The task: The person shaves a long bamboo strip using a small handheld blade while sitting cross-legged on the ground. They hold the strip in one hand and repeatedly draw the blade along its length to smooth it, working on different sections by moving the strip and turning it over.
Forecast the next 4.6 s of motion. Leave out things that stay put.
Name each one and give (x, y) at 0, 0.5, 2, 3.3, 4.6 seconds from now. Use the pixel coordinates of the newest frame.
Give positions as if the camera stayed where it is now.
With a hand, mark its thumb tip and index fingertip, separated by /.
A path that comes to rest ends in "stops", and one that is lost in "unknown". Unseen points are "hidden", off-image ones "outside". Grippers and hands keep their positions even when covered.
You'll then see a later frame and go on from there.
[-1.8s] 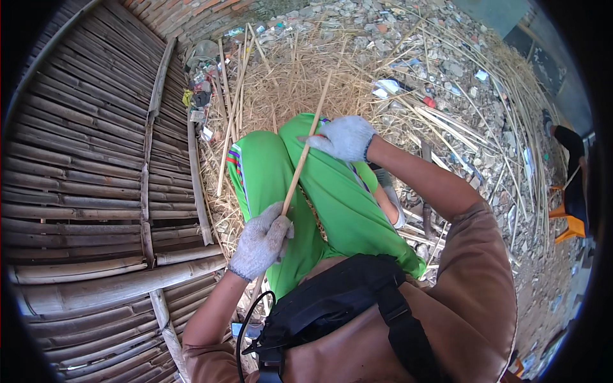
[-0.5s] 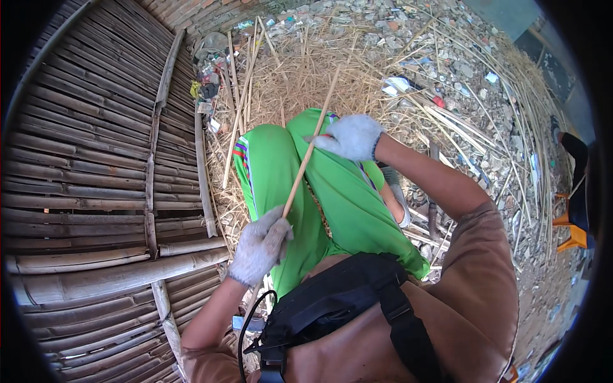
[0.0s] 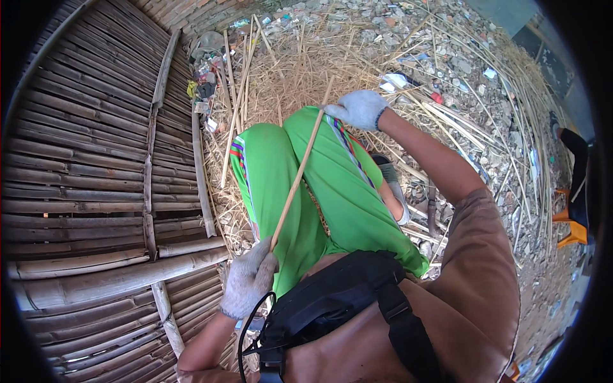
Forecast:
long thin bamboo strip: (286, 208) (275, 218) (279, 211) (296, 185) (274, 226)
red utility knife: (342, 106) (366, 69) (341, 88) (327, 142) (343, 108)
left hand: (272, 255)/(273, 240) (262, 276)/(264, 259) (267, 256)/(268, 241) (300, 171)/(306, 179) (262, 261)/(273, 268)
right hand: (323, 111)/(345, 117) (346, 66)/(365, 76) (327, 88)/(345, 96) (311, 146)/(337, 152) (320, 108)/(336, 118)

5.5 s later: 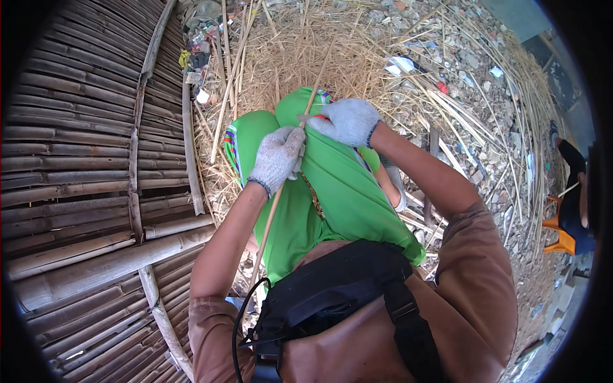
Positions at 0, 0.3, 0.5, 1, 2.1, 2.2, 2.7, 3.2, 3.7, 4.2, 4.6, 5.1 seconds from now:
long thin bamboo strip: (290, 158) (283, 178) (281, 178) (266, 215) (285, 171) (284, 173) (266, 212) (289, 170) (290, 176) (274, 211) stops
red utility knife: (323, 118) (322, 117) (322, 116) (323, 112) (323, 116) (326, 114) (333, 95) (319, 116) (322, 118) (330, 100) (338, 93) (340, 82)
left hand: (302, 132)/(304, 145) (292, 156)/(294, 166) (284, 176)/(286, 184) (258, 252)/(257, 253) (294, 152)/(295, 162) (290, 164)/(291, 174) (258, 250)/(257, 248) (295, 156)/(298, 172) (293, 165)/(298, 177) (266, 232)/(272, 241) (264, 239)/(274, 247) (265, 232)/(275, 241)
right hand: (307, 123)/(332, 128) (305, 119)/(333, 127) (305, 119)/(334, 127) (307, 116)/(333, 123) (309, 120)/(332, 125) (310, 117)/(334, 124) (318, 98)/(336, 107) (306, 121)/(325, 125) (307, 123)/(326, 127) (314, 103)/(333, 108) (325, 92)/(341, 103) (325, 81)/(343, 91)

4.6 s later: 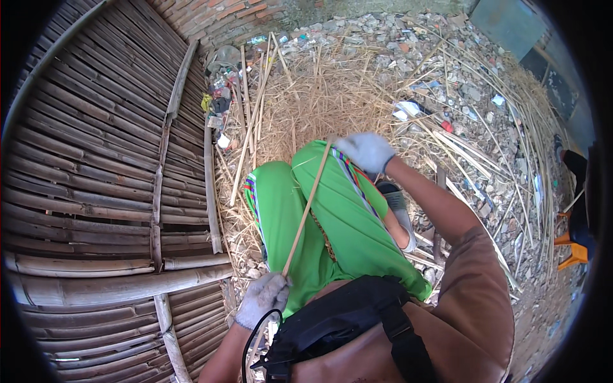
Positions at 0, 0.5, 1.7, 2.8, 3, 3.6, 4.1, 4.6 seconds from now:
long thin bamboo strip: (292, 254) (294, 250) (301, 217) (294, 247) (298, 222) (293, 221) (290, 231) (293, 229)
red utility knife: (349, 144) (350, 133) (335, 170) (349, 137) (341, 160) (335, 168) (355, 143) (337, 164)
left hand: (280, 277)/(289, 285) (282, 270)/(290, 279) (313, 185)/(316, 193) (294, 254)/(297, 265) (311, 203)/(310, 216) (304, 203)/(299, 206) (293, 234)/(289, 236) (301, 224)/(296, 224)
right hand: (337, 143)/(352, 153) (336, 132)/(353, 141) (324, 176)/(343, 181) (338, 135)/(351, 147) (326, 163)/(343, 170) (321, 170)/(344, 175) (343, 144)/(357, 155) (324, 167)/(345, 172)

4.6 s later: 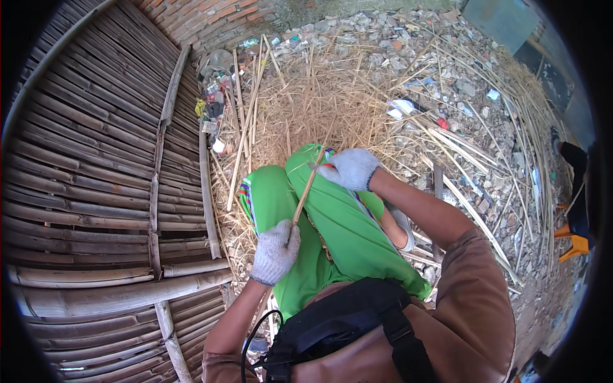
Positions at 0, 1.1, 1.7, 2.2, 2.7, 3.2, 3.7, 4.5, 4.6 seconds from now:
long thin bamboo strip: (289, 233) (294, 248) (291, 251) (294, 253) (294, 251) (294, 248) (295, 248) (233, 214) (242, 221)
red utility knife: (331, 166) (344, 152) (338, 165) (367, 129) (358, 134) (337, 175) (344, 175) (344, 112) (312, 129)
left hand: (297, 227)/(293, 228) (292, 260)/(289, 262) (289, 267)/(286, 269) (290, 278)/(285, 279) (286, 279)/(282, 279) (287, 275)/(285, 282) (288, 277)/(285, 280) (241, 246)/(244, 255) (249, 250)/(253, 253)
right hand: (318, 169)/(341, 173) (330, 157)/(351, 165) (327, 164)/(345, 171) (352, 128)/(365, 140) (345, 135)/(362, 145) (325, 174)/(344, 178) (334, 169)/(352, 178) (337, 121)/(342, 121) (309, 129)/(317, 124)

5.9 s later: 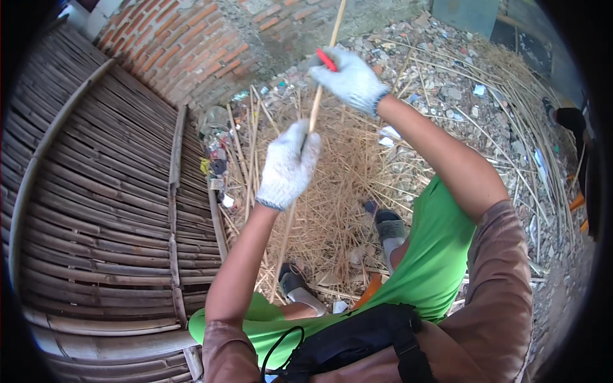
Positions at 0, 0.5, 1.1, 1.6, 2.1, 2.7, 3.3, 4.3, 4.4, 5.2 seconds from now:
long thin bamboo strip: (310, 129) (350, 146) (285, 195) (253, 237) (247, 236) (252, 217) (250, 214) (241, 218) (242, 218) (240, 197)
red utility knife: (327, 60) (386, 80) (377, 116) (361, 169) (348, 163) (348, 151) (365, 136) (360, 158) (355, 157) (311, 226)
left hand: (317, 138)/(310, 130) (292, 241)/(292, 239) (222, 242)/(226, 233) (235, 238)/(234, 233) (220, 242)/(222, 239) (202, 245)/(203, 235) (183, 251)/(185, 241) (208, 227)/(209, 223) (195, 234)/(197, 229) (238, 193)/(243, 188)
right hand: (312, 73)/(318, 64) (370, 90)/(373, 86) (367, 127)/(378, 124) (356, 182)/(364, 173) (346, 173)/(352, 162) (343, 165)/(348, 152) (363, 148)/(363, 140) (354, 169)/(358, 158) (352, 167)/(355, 155) (311, 236)/(314, 227)

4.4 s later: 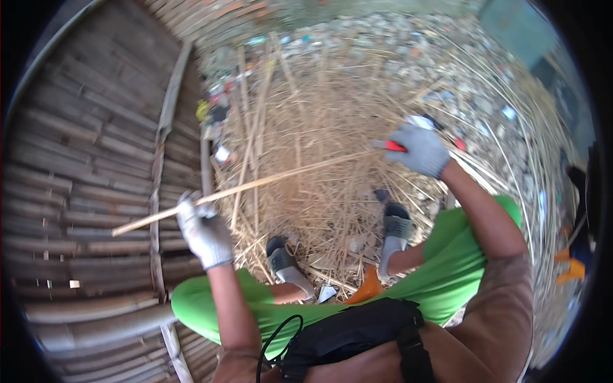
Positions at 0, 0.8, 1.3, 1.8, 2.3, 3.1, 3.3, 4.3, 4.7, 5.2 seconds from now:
long thin bamboo strip: (247, 186) (251, 162) (363, 154) (349, 169) (214, 199) (250, 159) (253, 172) (352, 236) (348, 239) (330, 263)
red utility knife: (397, 146) (332, 215) (404, 60) (407, 52) (420, 156) hidden hidden (418, 194) (397, 177) (401, 170)
left hand: (185, 199)/(188, 192) (251, 157)/(257, 150) (354, 182)/(359, 178) (338, 226)/(337, 207) (241, 229)/(244, 223) (267, 261)/(264, 260) (274, 263)/(269, 261) (344, 269)/(343, 259) (337, 269)/(339, 265) (327, 278)/(325, 263)
right hand: (391, 157)/(396, 144) (332, 228)/(334, 215) (390, 53)/(387, 66) (385, 37)/(379, 56) (406, 159)/(408, 163) (367, 220)/(361, 222) (377, 221)/(371, 222) (418, 178)/(406, 185) (381, 169)/(380, 176) (383, 161)/(387, 171)

